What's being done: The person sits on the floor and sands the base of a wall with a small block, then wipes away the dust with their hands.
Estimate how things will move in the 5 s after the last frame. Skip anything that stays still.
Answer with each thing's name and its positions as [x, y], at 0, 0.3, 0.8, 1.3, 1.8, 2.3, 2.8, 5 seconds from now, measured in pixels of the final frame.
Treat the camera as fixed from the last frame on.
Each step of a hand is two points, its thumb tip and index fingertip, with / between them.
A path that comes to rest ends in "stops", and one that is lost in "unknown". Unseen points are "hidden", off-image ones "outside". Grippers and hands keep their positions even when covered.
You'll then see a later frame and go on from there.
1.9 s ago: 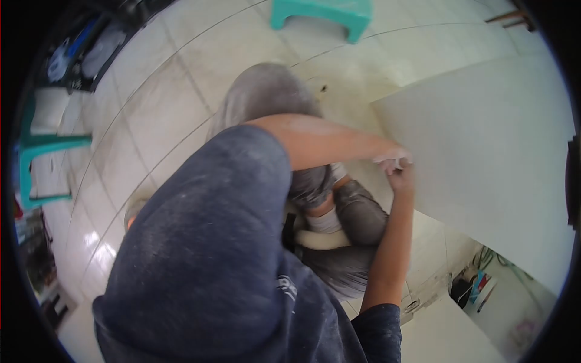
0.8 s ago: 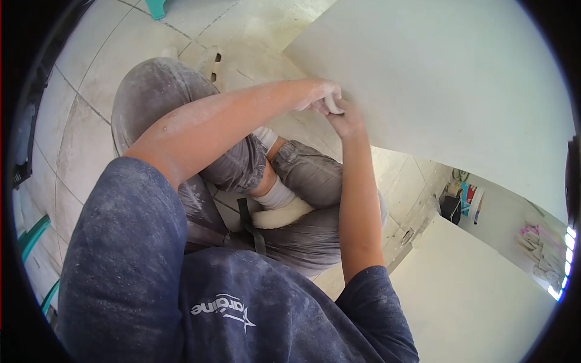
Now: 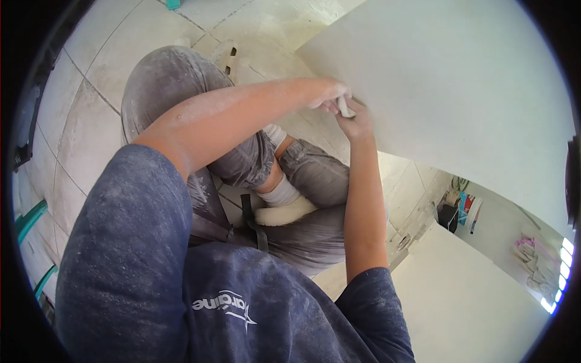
small white sanding block: [345, 107] [341, 107] [329, 127] [352, 114] [354, 108] [344, 118] [334, 110] [338, 109]
left hand: [349, 95]/[345, 104] [344, 97]/[339, 104] [345, 97]/[335, 105] [361, 86]/[345, 102] [339, 104]/[337, 101] [354, 97]/[345, 97] [338, 90]/[330, 92] [347, 98]/[342, 101]
right hand: [348, 98]/[341, 93] [345, 97]/[336, 95] [340, 136]/[338, 127] [364, 116]/[369, 117] [382, 115]/[377, 108] [372, 113]/[371, 107] [349, 105]/[341, 103] [339, 111]/[337, 108]

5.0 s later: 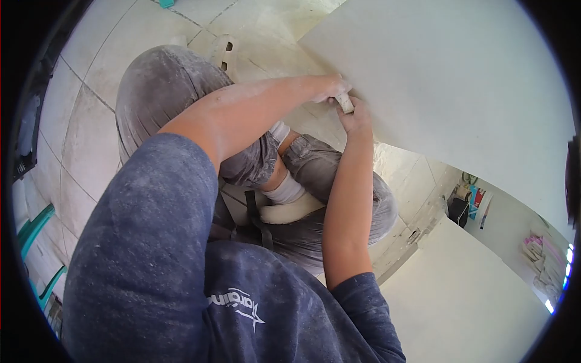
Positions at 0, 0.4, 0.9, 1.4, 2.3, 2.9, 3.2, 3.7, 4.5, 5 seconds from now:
left hand: [352, 90]/[348, 93] [355, 93]/[351, 98] [346, 97]/[343, 100] [350, 94]/[347, 99] [348, 96]/[346, 102] [343, 96]/[340, 101] [344, 93]/[341, 98] [346, 92]/[343, 99] [340, 93]/[337, 99] [341, 91]/[338, 95]
right hand: [345, 104]/[343, 101] [340, 101]/[341, 96] [340, 101]/[338, 97] [338, 101]/[339, 97] [344, 101]/[341, 97] [343, 93]/[338, 90] [344, 93]/[338, 90] [345, 93]/[340, 90] [340, 94]/[335, 92] [340, 92]/[335, 90]

